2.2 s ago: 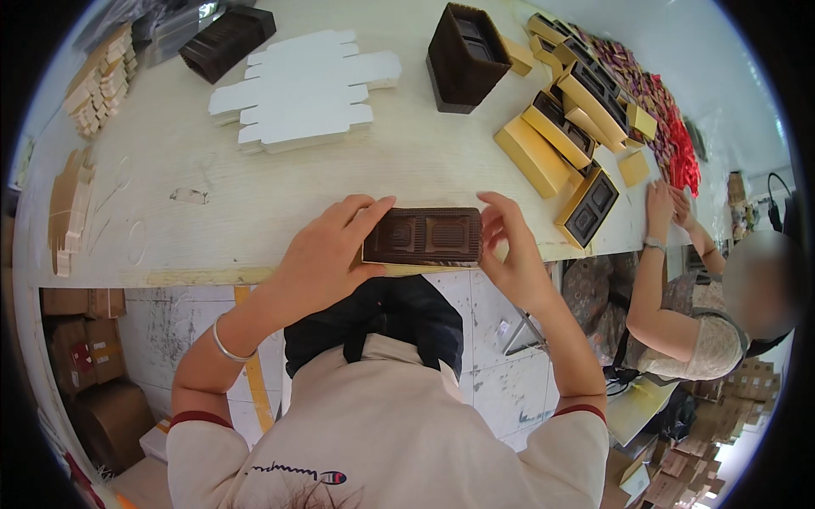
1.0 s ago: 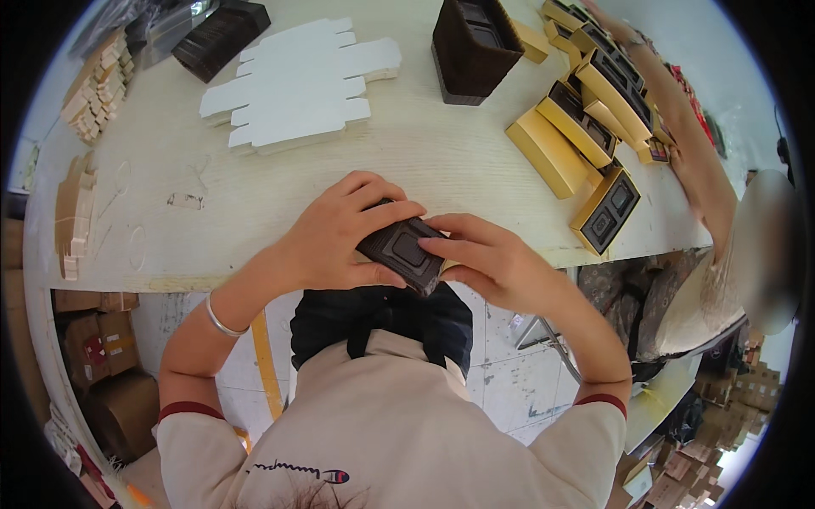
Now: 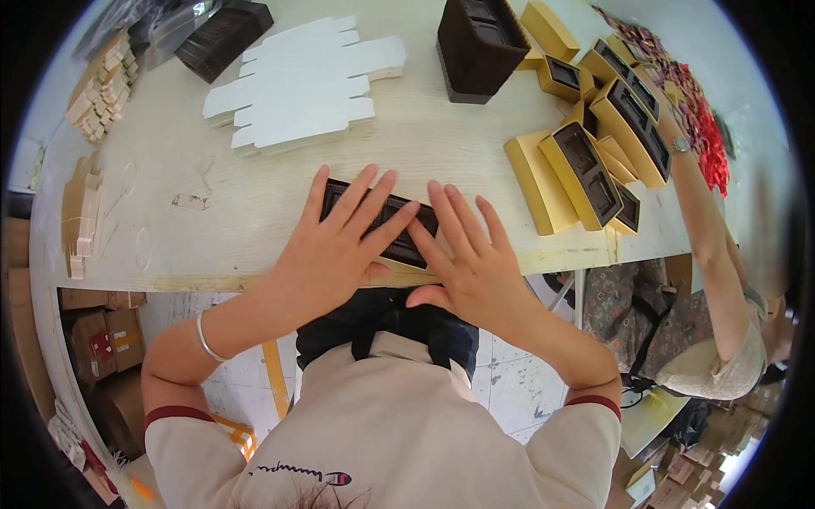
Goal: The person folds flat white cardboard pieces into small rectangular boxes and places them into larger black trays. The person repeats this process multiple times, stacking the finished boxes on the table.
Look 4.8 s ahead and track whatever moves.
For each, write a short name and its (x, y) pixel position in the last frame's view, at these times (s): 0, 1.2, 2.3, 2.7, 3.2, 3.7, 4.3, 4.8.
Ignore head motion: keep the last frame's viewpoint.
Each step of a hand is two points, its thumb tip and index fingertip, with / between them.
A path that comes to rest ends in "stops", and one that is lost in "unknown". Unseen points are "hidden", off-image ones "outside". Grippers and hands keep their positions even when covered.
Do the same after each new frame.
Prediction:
white and gold folding cardboard box: (303, 80) (303, 80) (293, 73) (383, 185) (394, 228) (394, 225) (386, 247) (389, 244)
left hand: (378, 267)/(409, 205) (342, 278)/(336, 209) outside (396, 434)/(390, 416) (379, 275)/(378, 258) (380, 242)/(383, 218) (373, 208)/(378, 207) (381, 207)/(388, 211)
right hand: (420, 271)/(417, 216) (477, 181)/(519, 108) (348, 112)/(345, 99) (445, 261)/(449, 244) (430, 285)/(423, 262) (423, 245)/(420, 230) (452, 308)/(444, 290) (417, 288)/(424, 265)

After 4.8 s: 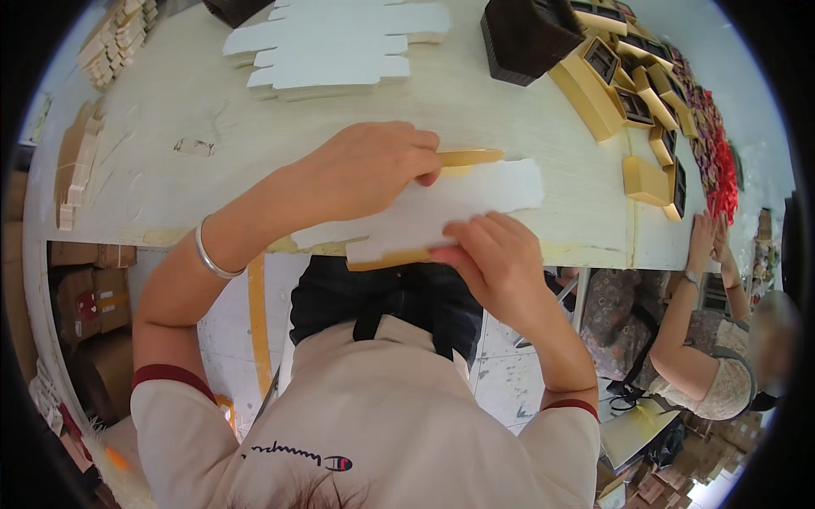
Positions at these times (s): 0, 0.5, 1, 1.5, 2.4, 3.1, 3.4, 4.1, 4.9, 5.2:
white and gold folding cardboard box: (418, 211) (423, 216) (418, 209) (437, 199) (438, 174) (449, 165) (451, 171) (425, 172) (433, 180) (430, 179)
left hand: (408, 173)/(416, 178) (404, 268)/(421, 208) (402, 220)/(412, 201) (365, 272)/(396, 235) (420, 237)/(423, 217) (425, 220)/(431, 211) (412, 227)/(414, 216) (407, 231)/(417, 212) (423, 247)/(425, 240) (418, 249)/(424, 234)
right hand: (437, 265)/(449, 241) (442, 277)/(438, 250) (460, 222)/(458, 198) (434, 281)/(445, 246) (456, 272)/(437, 247) (453, 234)/(447, 214) (446, 243)/(447, 233) (450, 256)/(455, 230) (450, 255)/(445, 227) (458, 271)/(444, 235)

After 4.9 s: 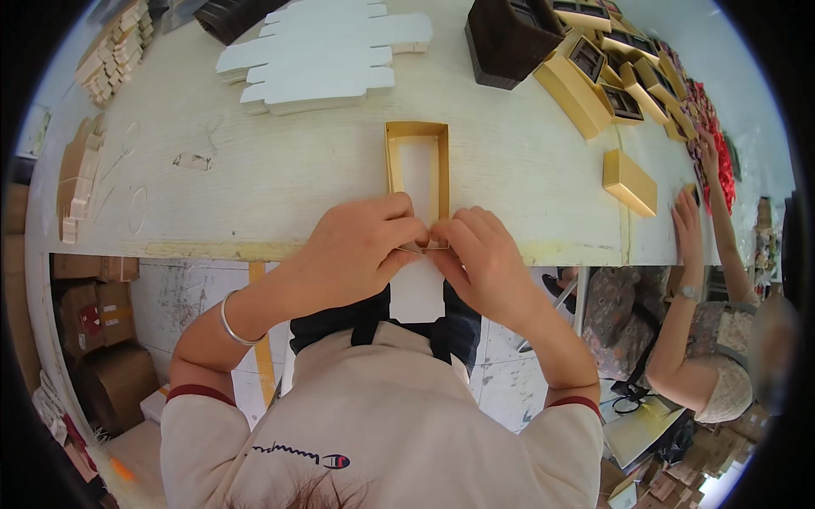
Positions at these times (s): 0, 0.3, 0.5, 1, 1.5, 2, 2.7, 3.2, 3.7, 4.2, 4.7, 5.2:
white and gold folding cardboard box: (418, 187) (405, 182) (398, 181) (396, 178) (382, 182) (388, 167) (341, 211) (343, 231) (366, 210) (390, 226) (602, 47) outside
dark brown plastic tray insert: (527, 10) (527, 10) (527, 10) (527, 10) (527, 10) outside (453, 194) (396, 212) (386, 204) (396, 222) (604, 32) outside
left hand: (412, 253)/(413, 246) (407, 255)/(413, 241) (413, 257)/(426, 210) (398, 250)/(396, 242) (380, 231)/(434, 157) (389, 249)/(386, 153) (380, 247)/(405, 157) (382, 245)/(414, 157) (418, 267)/(432, 184) (410, 275)/(425, 202) unknown
right hand: (440, 260)/(432, 233) (449, 276)/(430, 240) (433, 249)/(437, 221) (431, 254)/(424, 235) (486, 230)/(457, 220) (543, 27)/(549, 24) (530, 189)/(522, 205) (472, 247)/(455, 208) (440, 271)/(435, 227) (435, 282)/(424, 248) (598, 109)/(607, 73) (373, 96)/(382, 72)

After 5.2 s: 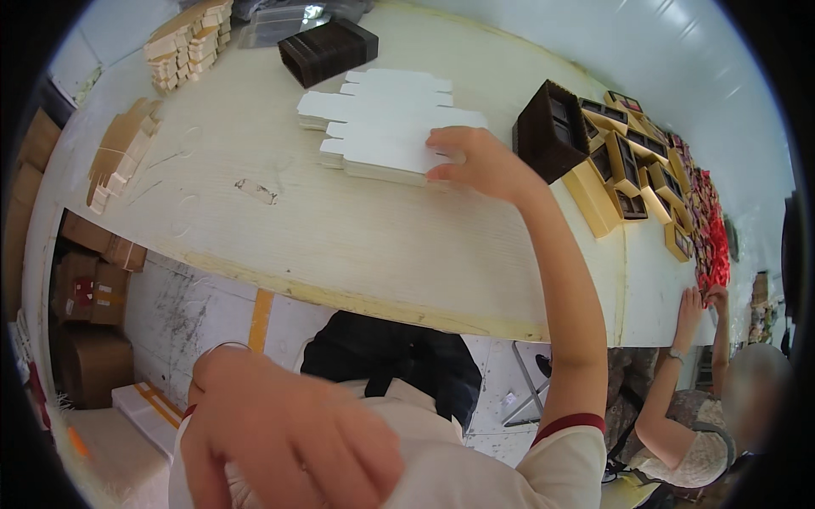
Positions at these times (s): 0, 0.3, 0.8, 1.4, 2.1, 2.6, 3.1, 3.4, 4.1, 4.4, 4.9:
white and gold folding cardboard box: (392, 120) (380, 117) (427, 282) (435, 291) (431, 309) (448, 291) (447, 292) (455, 288) (468, 291) (468, 281) (464, 277)
left hand: outside (187, 416)/(296, 425) (396, 337)/(421, 308) (410, 344)/(409, 326) (401, 289)/(412, 283) (435, 263)/(445, 267) (428, 316)/(430, 291) (432, 317)/(427, 295) (409, 349)/(428, 324) (435, 344)/(444, 318) (438, 331)/(430, 323)
right hand: (427, 178)/(435, 156) (412, 169)/(421, 152) (478, 348)/(479, 341) (454, 343)/(453, 324) (467, 377)/(480, 338) (459, 308)/(471, 294) (449, 314)/(460, 311) (491, 295)/(499, 292) (446, 349)/(462, 324) (441, 333)/(454, 331) (460, 358)/(458, 321)

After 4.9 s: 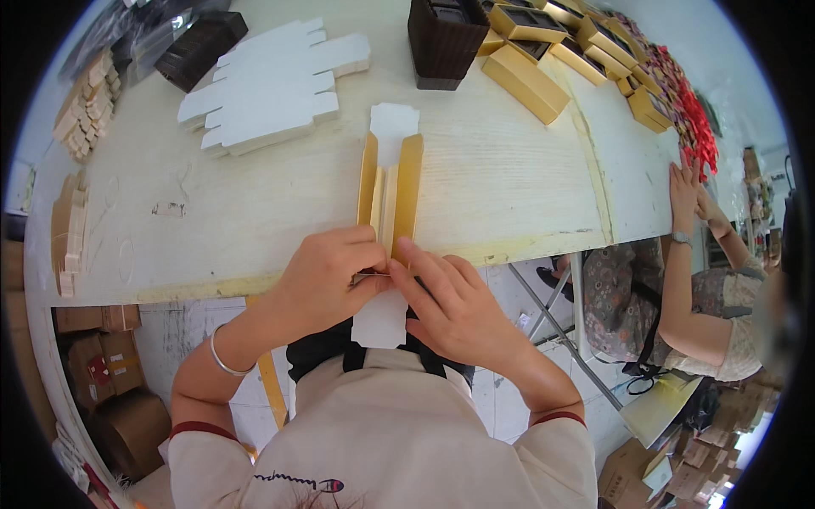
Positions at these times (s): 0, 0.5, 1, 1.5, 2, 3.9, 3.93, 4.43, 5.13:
white and gold folding cardboard box: (387, 214) (388, 211) (383, 210) (398, 225) (384, 232) (380, 192) (380, 193) (376, 201) (387, 213)
left hand: (385, 281)/(373, 275) (378, 271)/(369, 232) (381, 284)/(368, 269) (353, 279)/(348, 269) (354, 281)/(340, 261) (378, 250)/(378, 235) (377, 253)/(377, 240) (361, 267)/(370, 246) (359, 279)/(360, 263)
right hand: (422, 304)/(400, 265) (393, 268)/(402, 247) (396, 281)/(399, 269) (399, 285)/(396, 278) (448, 256)/(432, 224) (404, 259)/(398, 240) (405, 260)/(398, 241) (405, 277)/(398, 255) (423, 249)/(411, 225)

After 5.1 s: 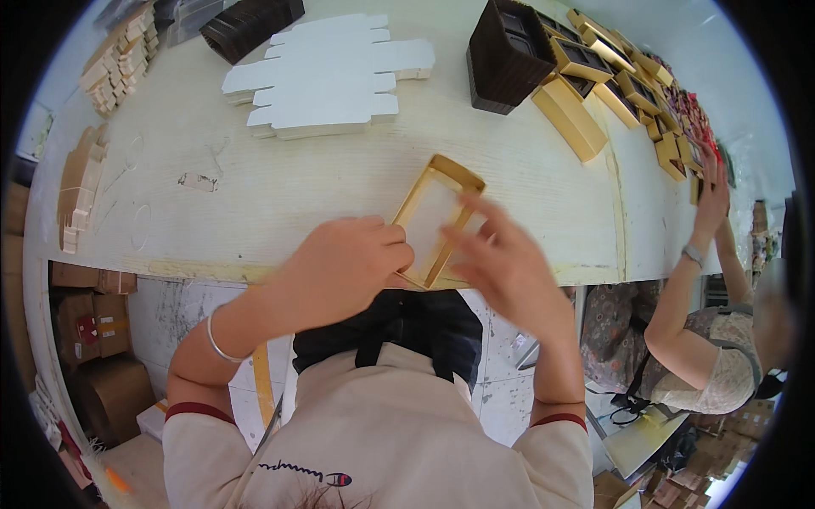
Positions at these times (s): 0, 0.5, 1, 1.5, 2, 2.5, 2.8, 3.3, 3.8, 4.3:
white and gold folding cardboard box: (430, 223) (413, 221) (409, 219) (407, 232) (414, 229) (435, 243) (428, 237) (412, 244) (407, 235) (427, 232)
dark brown plastic tray insert: (521, 32) (521, 32) (521, 32) (521, 32) (538, 33) (439, 232) (428, 228) (415, 237) (409, 229) (426, 226)
left hand: (393, 282)/(396, 268) (382, 265)/(408, 216) (375, 254)/(394, 199) (374, 270)/(372, 201) (379, 267)/(381, 194) (399, 267)/(407, 176) (393, 261)/(410, 182) (395, 272)/(429, 191) (394, 269)/(429, 204) (401, 254)/(423, 194)
right hand: (459, 263)/(453, 239) (466, 255)/(466, 226) (454, 259)/(463, 224) (480, 210)/(476, 138) (551, 57)/(560, 57) (519, 208)/(495, 229) (489, 261)/(482, 226) (454, 293)/(444, 255) (440, 297)/(443, 240) (445, 274)/(441, 218)

